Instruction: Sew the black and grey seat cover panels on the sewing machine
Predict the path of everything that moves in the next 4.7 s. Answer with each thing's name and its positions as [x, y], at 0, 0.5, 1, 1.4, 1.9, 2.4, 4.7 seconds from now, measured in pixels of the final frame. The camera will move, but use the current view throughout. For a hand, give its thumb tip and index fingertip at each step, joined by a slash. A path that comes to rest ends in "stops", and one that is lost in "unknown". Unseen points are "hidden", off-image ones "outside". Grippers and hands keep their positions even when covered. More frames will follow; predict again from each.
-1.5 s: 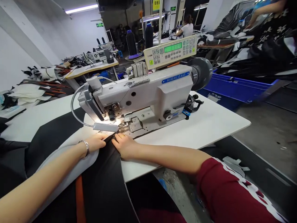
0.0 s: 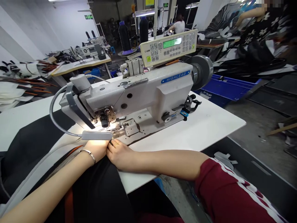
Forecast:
black and grey seat cover with orange stripe: [70, 177] [53, 198] [44, 199] [51, 189] [58, 177] [60, 170] [48, 182]
left hand: [105, 143]/[108, 140] [88, 155]/[95, 146] [93, 209]/[92, 211] [97, 199]/[102, 202] [102, 178]/[107, 179] [106, 165]/[108, 168] outside
right hand: [109, 155]/[106, 148] [113, 180]/[104, 170] outside/[98, 222] outside/[104, 220] [109, 204]/[110, 197] [109, 185]/[110, 183] unknown

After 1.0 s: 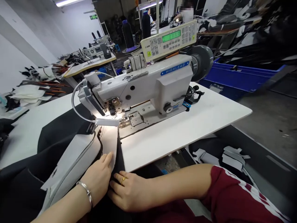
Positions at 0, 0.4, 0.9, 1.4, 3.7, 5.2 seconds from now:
black and grey seat cover with orange stripe: [72, 167] [76, 161] [80, 154] [81, 149] [72, 160] [70, 145]
left hand: [107, 179]/[106, 181] [110, 172]/[113, 176] [113, 158]/[116, 160] [115, 148]/[118, 152] outside/[43, 222] unknown
right hand: [114, 193]/[111, 187] [115, 193]/[115, 186] [119, 175]/[120, 172] [118, 163]/[119, 162] unknown

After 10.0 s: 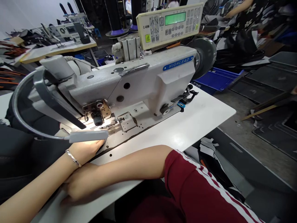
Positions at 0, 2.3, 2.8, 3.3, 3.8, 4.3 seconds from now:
black and grey seat cover with orange stripe: [30, 155] [6, 155] [24, 153] [20, 163] [11, 170] [9, 172]

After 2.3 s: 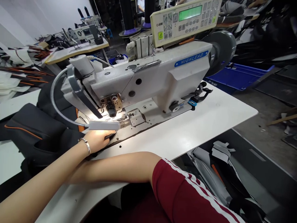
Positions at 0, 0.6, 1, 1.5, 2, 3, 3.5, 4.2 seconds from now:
black and grey seat cover with orange stripe: [42, 136] [53, 137] [50, 144] [45, 149] [44, 149] [43, 162] [32, 177] [39, 169]
left hand: [107, 137]/[114, 131] [107, 134]/[112, 128] [106, 136]/[113, 129] [111, 132]/[116, 132] [107, 135]/[113, 129] [109, 134]/[114, 129] [88, 155]/[86, 149] [95, 161]/[112, 150]

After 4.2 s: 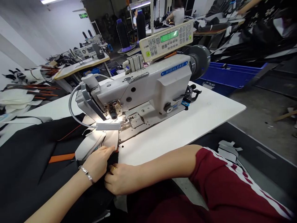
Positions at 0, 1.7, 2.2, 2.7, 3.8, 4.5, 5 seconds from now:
black and grey seat cover with orange stripe: [58, 164] [98, 157] [79, 148] [80, 148] hidden [27, 176] [13, 191]
blue-handled thread snips: [186, 104] [186, 104] [186, 104] [186, 104] [185, 104] [192, 110] [144, 128]
right hand: [110, 183]/[111, 183] [111, 163]/[108, 158] [75, 165]/[83, 164] [191, 75]/[199, 62] [185, 104]/[187, 102] [193, 113]/[191, 110] [141, 126]/[144, 124]

